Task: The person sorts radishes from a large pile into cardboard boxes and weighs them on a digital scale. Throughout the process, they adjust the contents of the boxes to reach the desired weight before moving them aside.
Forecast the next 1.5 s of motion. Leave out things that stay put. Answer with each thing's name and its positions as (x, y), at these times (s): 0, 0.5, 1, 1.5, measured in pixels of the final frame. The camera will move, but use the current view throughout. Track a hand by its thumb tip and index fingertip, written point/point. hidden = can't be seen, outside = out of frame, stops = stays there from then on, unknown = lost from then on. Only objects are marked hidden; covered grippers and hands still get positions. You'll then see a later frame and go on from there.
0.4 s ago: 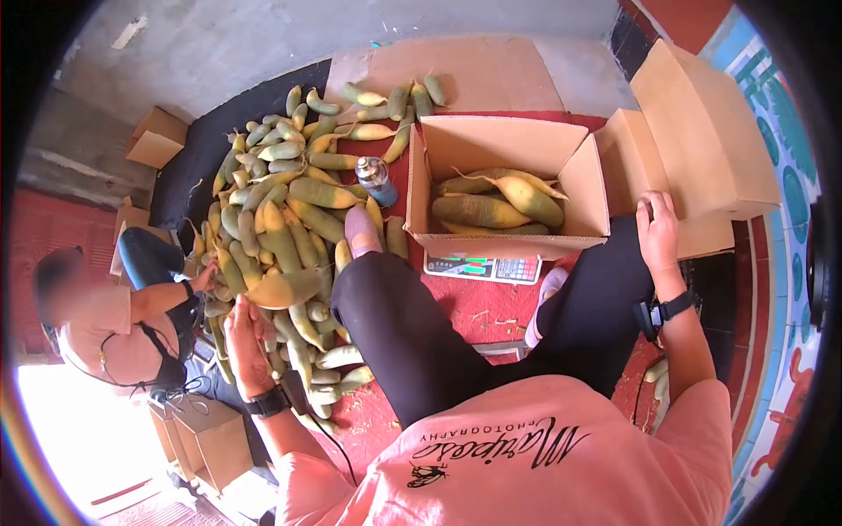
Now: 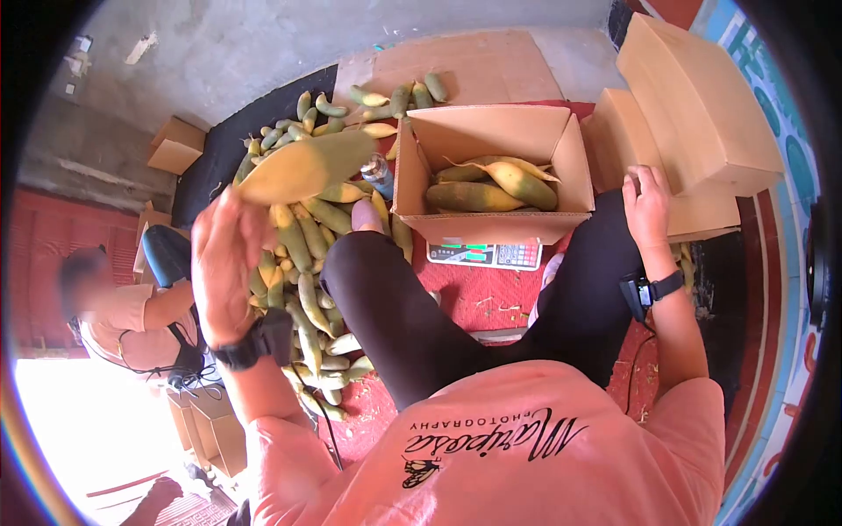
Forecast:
long yellow-green radish: (307, 167) (493, 194) (481, 215) (481, 215)
left hand: (224, 185)/(246, 229) (404, 148)/(406, 147) (342, 280)/(315, 248) (365, 299)/(329, 260)

